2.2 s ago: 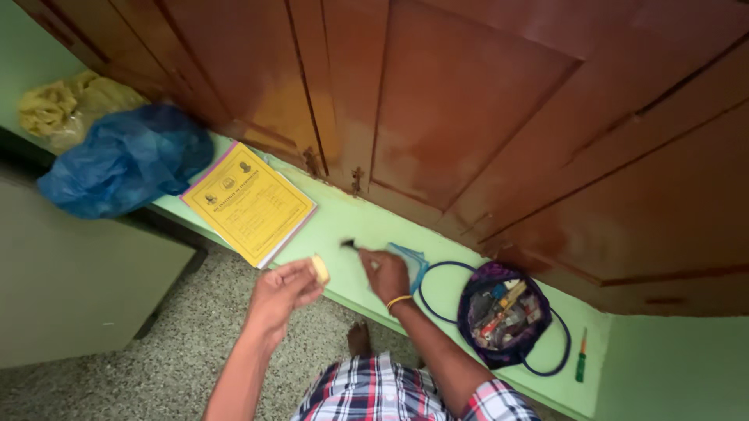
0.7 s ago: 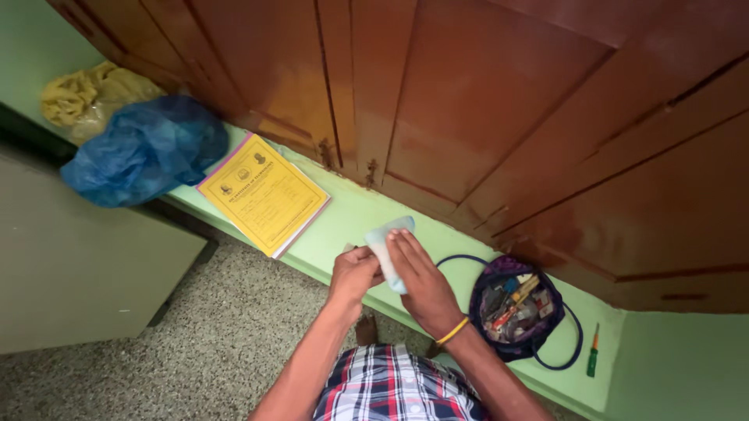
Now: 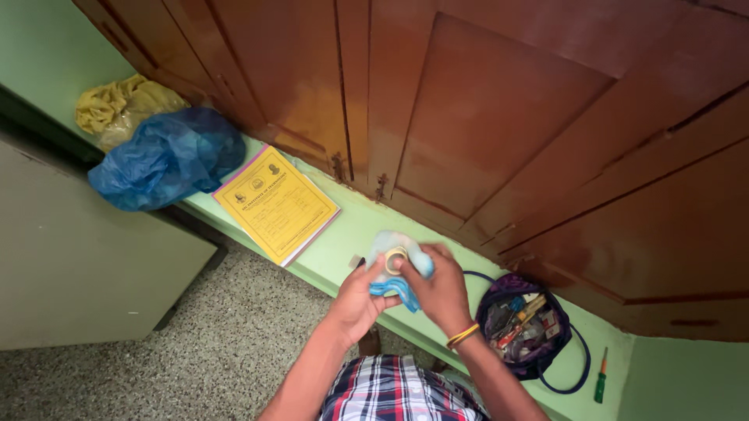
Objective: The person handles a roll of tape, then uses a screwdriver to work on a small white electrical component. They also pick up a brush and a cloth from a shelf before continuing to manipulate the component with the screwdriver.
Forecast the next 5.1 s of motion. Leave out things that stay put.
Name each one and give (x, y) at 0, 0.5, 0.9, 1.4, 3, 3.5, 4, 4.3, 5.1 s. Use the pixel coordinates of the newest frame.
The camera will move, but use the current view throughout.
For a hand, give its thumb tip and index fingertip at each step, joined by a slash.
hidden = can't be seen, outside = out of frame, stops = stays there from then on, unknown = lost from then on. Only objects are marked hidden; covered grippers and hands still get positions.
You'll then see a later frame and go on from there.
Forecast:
small roll of tape: (397, 261) (411, 258) (477, 271) (549, 305) hidden hidden hidden hidden hidden
folded blue and white cloth: (393, 271) (386, 260) (453, 260) (500, 305) hidden hidden hidden outside outside
left hand: (379, 254)/(399, 257) (361, 245)/(384, 246) (451, 268)/(457, 261) (498, 287)/(513, 286) unknown
right hand: (396, 262)/(407, 244) (402, 279)/(406, 243) (449, 279)/(472, 230) (506, 315)/(534, 278) unknown

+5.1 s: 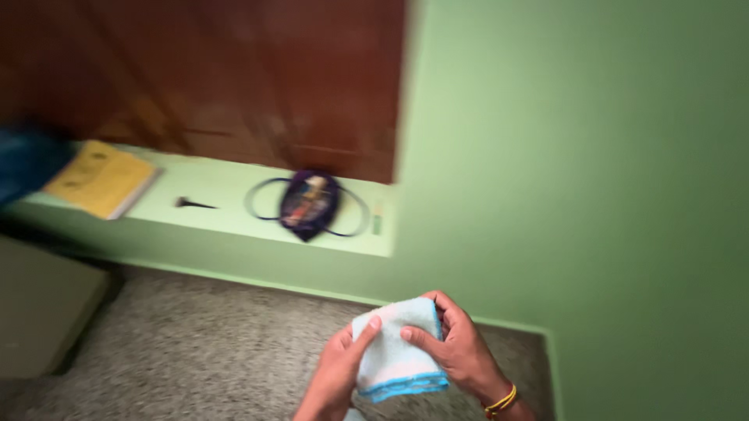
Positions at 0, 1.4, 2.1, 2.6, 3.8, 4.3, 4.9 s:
folded blue and white cloth: (398, 349) (240, 242) (246, 210) (233, 212) (270, 207) (251, 215) (251, 215)
green and orange screwdriver: (378, 219) (377, 217) (262, 179) (225, 194) (341, 203) (338, 208) (332, 200)
left hand: (373, 322)/(387, 321) (214, 222)/(227, 228) (215, 192)/(233, 200) (215, 180)/(217, 183) (268, 192)/(269, 185) (308, 185)/(305, 185) (311, 184)/(306, 183)
right hand: (405, 330)/(412, 314) (378, 240)/(387, 233) (282, 201)/(281, 192) (242, 202)/(240, 210) (356, 220)/(354, 220) (357, 229)/(350, 231) (351, 221)/(345, 224)

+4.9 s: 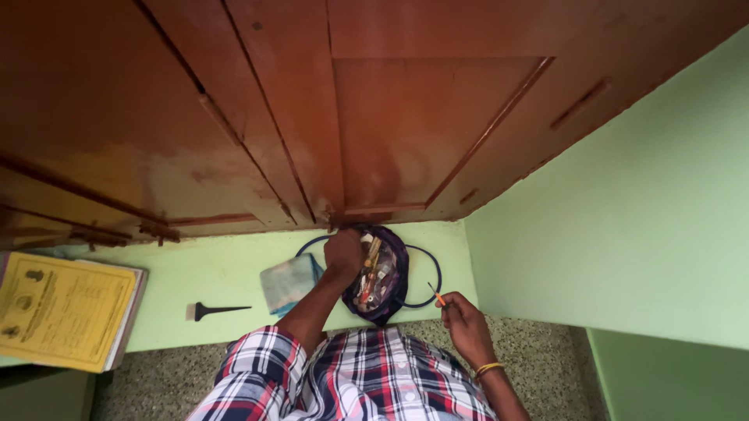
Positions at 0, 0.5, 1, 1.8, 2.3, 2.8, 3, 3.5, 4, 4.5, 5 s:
green and orange screwdriver: (441, 301) (434, 284) (358, 276) outside outside outside outside outside outside outside outside
small white electrical plug: (366, 239) (369, 251) (259, 323) hidden hidden hidden hidden hidden hidden hidden hidden
left hand: (367, 245)/(358, 243) (371, 253)/(369, 239) (295, 287)/(305, 253) outside/(102, 390) outside/(111, 393) outside/(105, 399) outside/(111, 391) outside/(107, 384) outside/(98, 383) outside/(80, 378) outside/(84, 376)
right hand: (450, 307)/(440, 309) (443, 291)/(431, 286) (334, 286)/(329, 261) outside outside outside outside outside outside outside outside

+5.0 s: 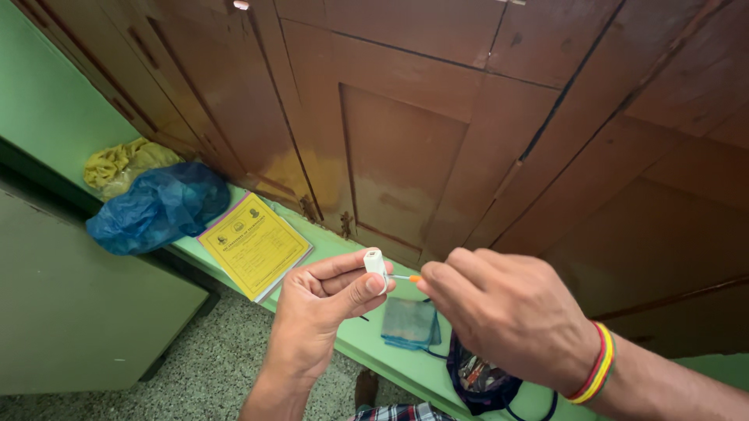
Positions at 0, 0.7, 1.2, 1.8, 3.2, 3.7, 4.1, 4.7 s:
green and orange screwdriver: (415, 278) (436, 277) (414, 271) (403, 278) (402, 305) (415, 297) (434, 313) (449, 396)
small white electrical plug: (376, 269) (378, 268) (376, 267) (365, 263) (361, 266) (381, 249) (317, 252) (233, 360)
left hand: (376, 280)/(379, 254) (374, 277)/(380, 254) (372, 274)/(376, 249) (361, 272)/(367, 243) (357, 277)/(366, 245) (361, 256)/(382, 241) (297, 261)/(321, 245) (203, 374)/(242, 340)
right hand: (429, 295)/(439, 284) (420, 285)/(431, 262) (439, 276)/(426, 255) (435, 286)/(424, 261) (444, 291)/(432, 269) (435, 284)/(429, 260) (465, 286)/(465, 272) (490, 366)/(491, 356)

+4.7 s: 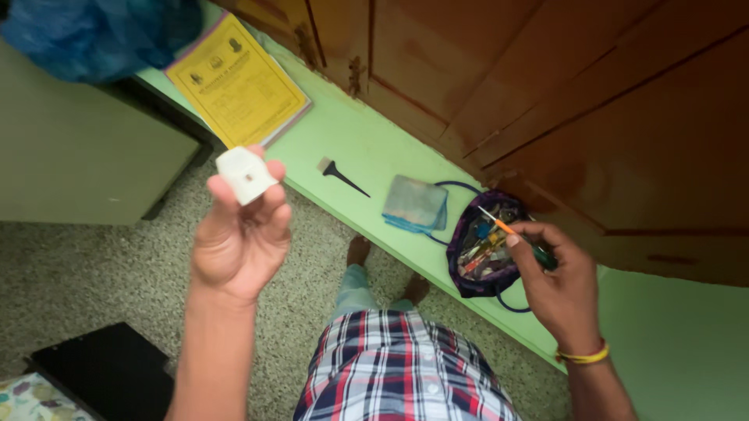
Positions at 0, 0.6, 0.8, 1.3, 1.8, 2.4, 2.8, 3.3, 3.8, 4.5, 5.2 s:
green and orange screwdriver: (513, 233) (489, 236) (460, 247) (433, 226) (432, 187) stops
small white electrical plug: (246, 174) (215, 302) (198, 349) (150, 420) (167, 399) (199, 405) (244, 352) (273, 334) hidden hidden hidden
left hand: (211, 180)/(256, 156) (175, 326)/(222, 281) (164, 376)/(212, 324) outside/(165, 383) (124, 420)/(181, 372) (164, 419)/(215, 379) (224, 355)/(253, 339) (260, 334)/(278, 328) (296, 350)/(304, 346) (306, 354)/(305, 353) (307, 358)/(303, 354)
right hand: (512, 239)/(513, 232) (481, 242)/(489, 240) (453, 247)/(464, 239) (424, 218)/(441, 212) (419, 330)/(432, 323) (406, 398)/(408, 393) (396, 413)/(399, 406) (387, 330)/(389, 332) (382, 312)/(384, 313) (376, 326)/(381, 328) (350, 376)/(355, 371)

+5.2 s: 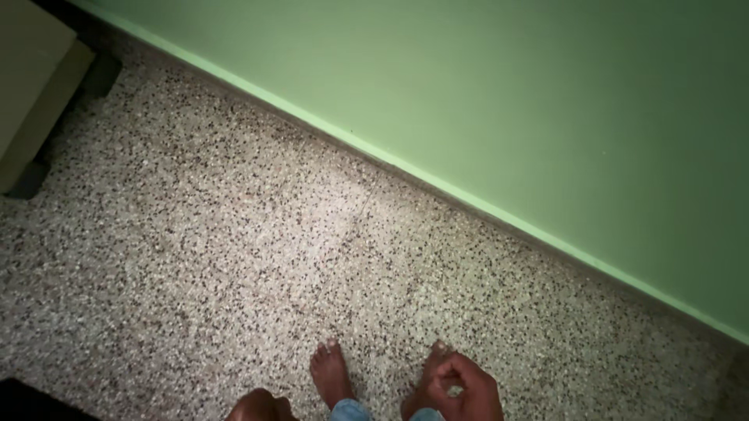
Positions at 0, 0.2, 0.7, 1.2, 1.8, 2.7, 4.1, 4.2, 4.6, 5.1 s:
left hand: (355, 354)/(347, 346) (365, 351)/(356, 343) (354, 368)/(351, 356) outside unknown
right hand: (434, 381)/(441, 371) (430, 379)/(441, 377) (450, 373)/(447, 355) outside unknown

